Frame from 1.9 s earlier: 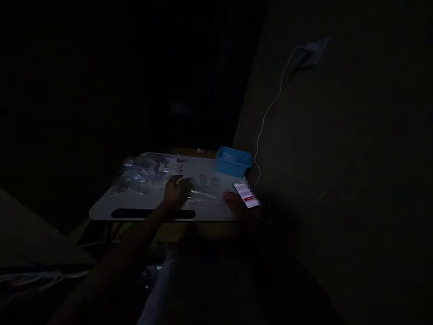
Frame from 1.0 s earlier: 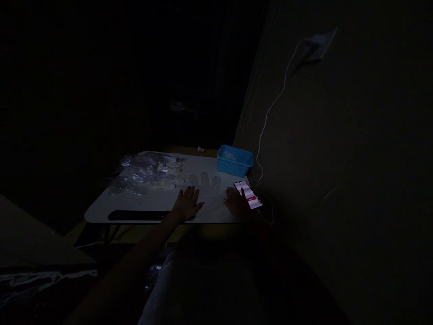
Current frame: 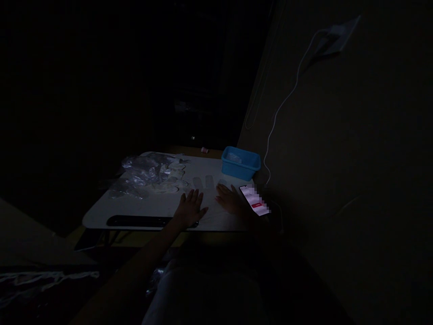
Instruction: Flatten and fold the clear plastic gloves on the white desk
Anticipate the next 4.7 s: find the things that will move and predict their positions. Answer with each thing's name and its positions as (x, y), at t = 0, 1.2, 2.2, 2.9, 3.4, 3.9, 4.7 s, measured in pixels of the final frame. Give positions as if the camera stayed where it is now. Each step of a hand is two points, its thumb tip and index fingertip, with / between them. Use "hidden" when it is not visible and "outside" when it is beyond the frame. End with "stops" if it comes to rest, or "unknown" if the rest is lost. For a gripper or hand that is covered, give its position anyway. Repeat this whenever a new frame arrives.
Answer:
right hand: (217, 197)/(215, 188) (208, 185)/(207, 178) (210, 178)/(210, 172) (201, 181)/(198, 177) unknown

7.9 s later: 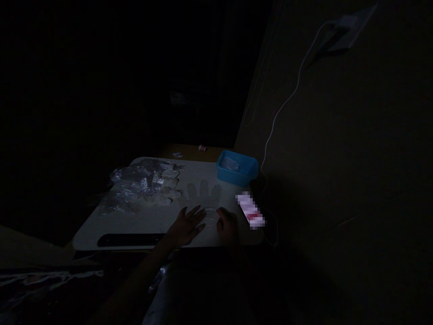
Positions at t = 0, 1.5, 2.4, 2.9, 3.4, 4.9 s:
left hand: (202, 228)/(208, 213) (203, 230)/(208, 215) (203, 230)/(207, 215) (185, 209)/(190, 200) (187, 212)/(189, 204) (194, 218)/(202, 206)

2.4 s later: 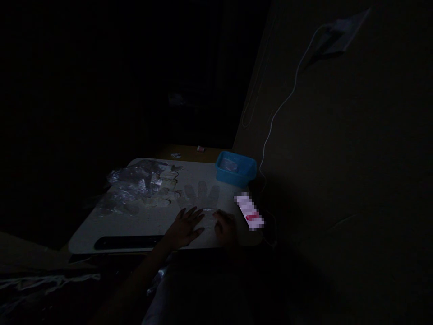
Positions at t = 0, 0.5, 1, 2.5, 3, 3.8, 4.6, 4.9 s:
left hand: (202, 231)/(206, 216) (184, 210)/(189, 201) (186, 214)/(188, 205) (193, 219)/(201, 207) (198, 220)/(200, 206) (196, 220)/(201, 208) (191, 215)/(194, 202) (196, 218)/(199, 208)

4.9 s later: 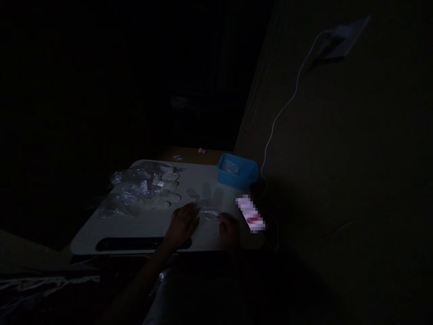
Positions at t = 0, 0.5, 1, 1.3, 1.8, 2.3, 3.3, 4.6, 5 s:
left hand: (197, 220)/(200, 210) (194, 216)/(194, 210) (197, 220)/(198, 209) (197, 220)/(198, 210) (197, 220)/(199, 210) (197, 220)/(199, 210) (198, 221)/(202, 207) (204, 235)/(211, 220) (204, 235)/(210, 220)
right hand: (222, 224)/(216, 217) (222, 224)/(216, 216) (223, 222)/(219, 213) (207, 215)/(201, 206) (203, 208)/(204, 200) (205, 206)/(204, 198) (225, 219)/(220, 215) stops

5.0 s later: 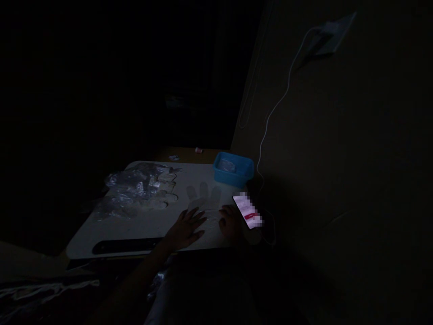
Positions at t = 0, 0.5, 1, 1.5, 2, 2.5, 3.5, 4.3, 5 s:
right hand: (223, 219)/(218, 212) (223, 219)/(217, 211) (222, 219)/(216, 213) (222, 219)/(216, 214) (222, 220)/(216, 214) (222, 219)/(217, 213) (222, 220)/(215, 214) (224, 217)/(218, 209) (199, 207)/(199, 199)

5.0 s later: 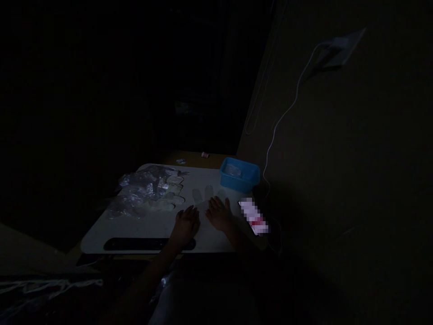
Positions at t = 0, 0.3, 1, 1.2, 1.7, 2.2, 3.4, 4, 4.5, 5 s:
clear plastic glove: (206, 214) (206, 214) (205, 214) (207, 215) (209, 214) (211, 223) (213, 223) stops
left hand: (196, 221)/(201, 214) (196, 221)/(201, 212) (197, 220)/(200, 213) (198, 221)/(200, 212) (196, 219)/(197, 209) (190, 255)/(199, 240) (194, 236)/(199, 233) (197, 226)/(197, 223) stops
right hand: (205, 211)/(205, 203) (195, 218)/(195, 208) (207, 212)/(208, 202) (214, 215)/(211, 204) (224, 256)/(224, 233) (230, 251)/(227, 251) (230, 233)/(226, 232) (228, 221)/(226, 224) (231, 219)/(227, 220) (227, 221)/(226, 224)

